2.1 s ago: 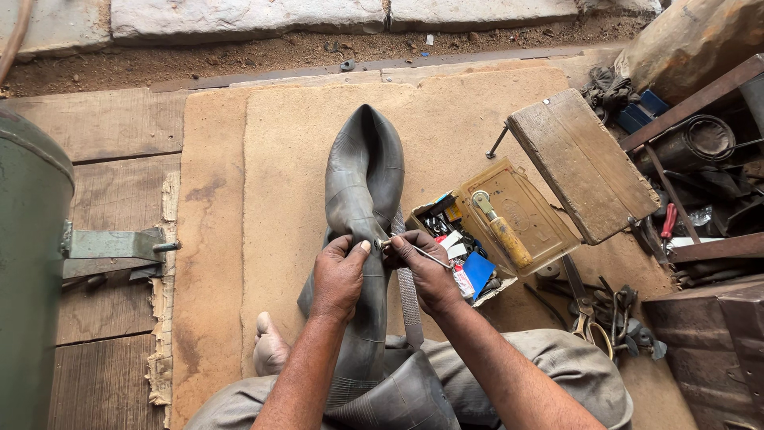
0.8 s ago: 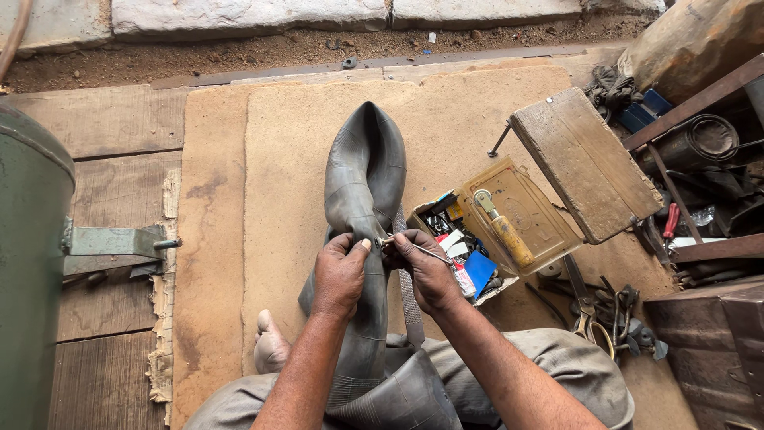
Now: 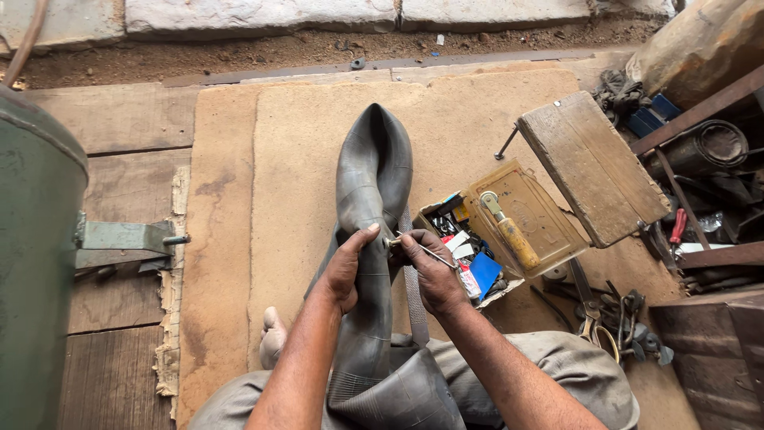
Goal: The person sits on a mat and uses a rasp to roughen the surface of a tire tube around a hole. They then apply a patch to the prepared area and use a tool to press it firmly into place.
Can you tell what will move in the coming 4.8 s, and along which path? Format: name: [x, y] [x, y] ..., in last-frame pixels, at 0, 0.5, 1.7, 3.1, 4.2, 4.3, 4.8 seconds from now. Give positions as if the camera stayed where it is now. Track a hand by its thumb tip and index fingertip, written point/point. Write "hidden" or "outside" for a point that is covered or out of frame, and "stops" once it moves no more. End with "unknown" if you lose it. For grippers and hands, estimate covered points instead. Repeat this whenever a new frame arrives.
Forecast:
thin bent metal valve tool: [430, 252] [429, 251] [448, 239] [433, 240] stops
left hand: [374, 229]/[390, 241] [375, 232]/[383, 235] [377, 232]/[368, 214] stops
right hand: [406, 239]/[398, 240] [406, 238]/[397, 238] [442, 218]/[418, 222] [417, 236]/[403, 236] stops

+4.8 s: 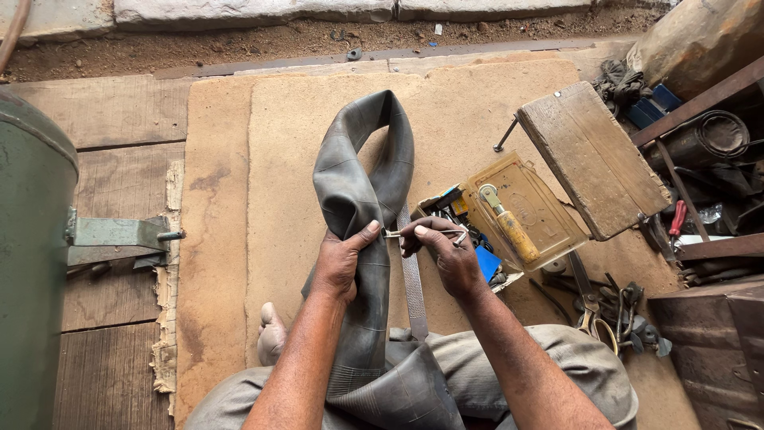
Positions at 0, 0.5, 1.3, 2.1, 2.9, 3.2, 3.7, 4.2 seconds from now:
thin bent metal valve tool: [436, 232] [435, 235] [427, 239] [406, 251] [407, 252] [407, 252] [407, 252] [423, 243]
left hand: [376, 225]/[365, 210] [377, 225]/[367, 210] [370, 223]/[360, 213] [364, 229]/[360, 238] [367, 228]/[371, 234] [367, 229]/[371, 235] [363, 228]/[368, 228] [359, 226]/[364, 229]
right hand: [421, 227]/[404, 232] [416, 231]/[401, 234] [410, 225]/[404, 222] [391, 239]/[389, 240] [391, 237]/[389, 237] [392, 238]/[391, 239] [394, 238]/[391, 238] [417, 219]/[398, 225]

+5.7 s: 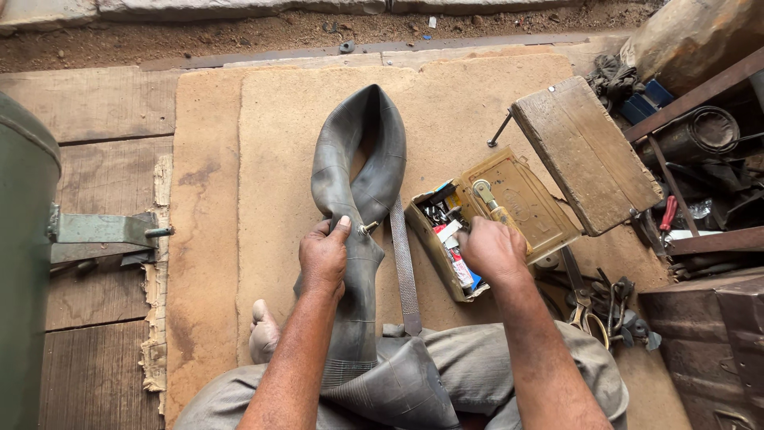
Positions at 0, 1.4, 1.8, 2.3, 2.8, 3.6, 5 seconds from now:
left hand: [346, 218]/[351, 219] [360, 227]/[366, 224] [365, 226]/[370, 227] [362, 220]/[364, 238] [353, 219]/[357, 232] [356, 220]/[364, 234] [349, 216]/[358, 225]
right hand: [456, 229]/[476, 234] [395, 231]/[390, 237] [390, 233]/[387, 235] [379, 244]/[381, 241] [384, 241]/[382, 231] [376, 242]/[377, 235] [445, 200]/[440, 196]

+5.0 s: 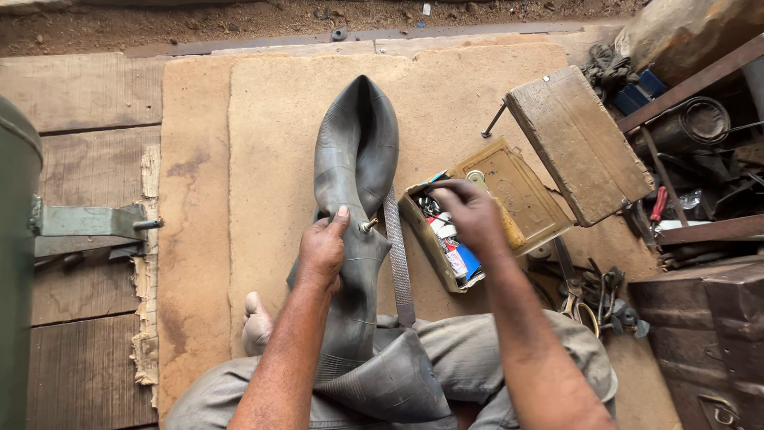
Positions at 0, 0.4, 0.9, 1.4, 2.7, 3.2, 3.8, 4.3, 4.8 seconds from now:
thin bent metal valve tool: hidden hidden hidden [397, 200] [414, 199] [412, 203] [405, 207] stops
left hand: [343, 210]/[352, 220] [343, 209]/[354, 219] [344, 216]/[354, 221] [345, 218]/[352, 220] [386, 234]/[333, 230] [392, 241]/[347, 224] [395, 250]/[355, 234] stops
right hand: [439, 193]/[433, 189] [454, 229]/[450, 220] [448, 206]/[450, 204] [397, 216]/[394, 210] [415, 202]/[415, 197] [408, 212]/[409, 198] [402, 216]/[401, 202] stops

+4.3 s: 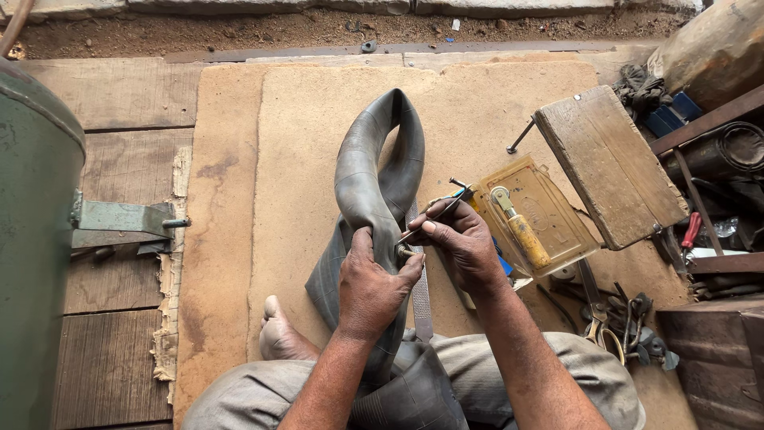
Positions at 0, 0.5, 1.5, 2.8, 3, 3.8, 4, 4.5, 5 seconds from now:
grey rubber inner tube: [384, 246] [383, 247] [383, 247] [384, 248] [383, 248] [384, 249] [384, 249] [382, 248] [389, 263]
left hand: [422, 258]/[383, 240] [422, 258]/[380, 242] [422, 258]/[379, 247] [420, 258]/[380, 240] [420, 258]/[381, 242] [418, 258]/[379, 240] [419, 259]/[378, 239] [418, 258]/[377, 241] [372, 228]/[375, 241]
right hand: [431, 226]/[432, 211] [428, 228]/[429, 214] [434, 224]/[432, 213] [429, 226]/[427, 214] [429, 227]/[428, 214] [423, 233]/[422, 222] [421, 234]/[421, 223] [425, 229]/[423, 218] [441, 215]/[440, 205]

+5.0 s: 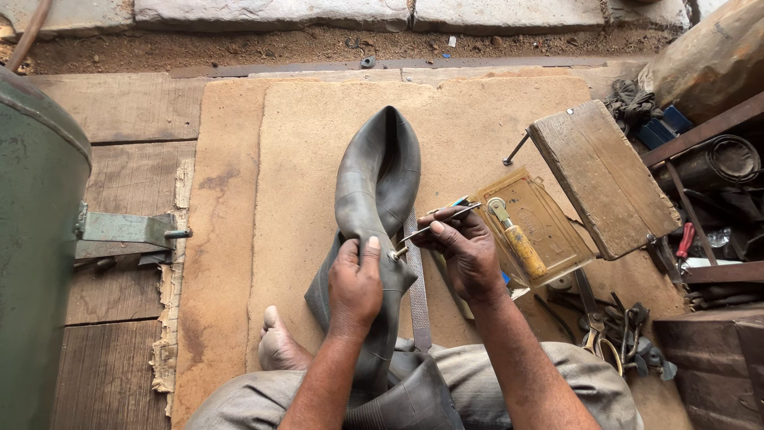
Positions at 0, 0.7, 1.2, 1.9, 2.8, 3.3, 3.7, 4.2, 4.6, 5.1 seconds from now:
thin bent metal valve tool: [441, 222] [448, 260] [432, 279] stops
left hand: [372, 238]/[375, 251] [374, 252]/[378, 252] stops
right hand: [440, 225]/[439, 216] [437, 264]/[445, 254] [414, 280]/[411, 266] stops

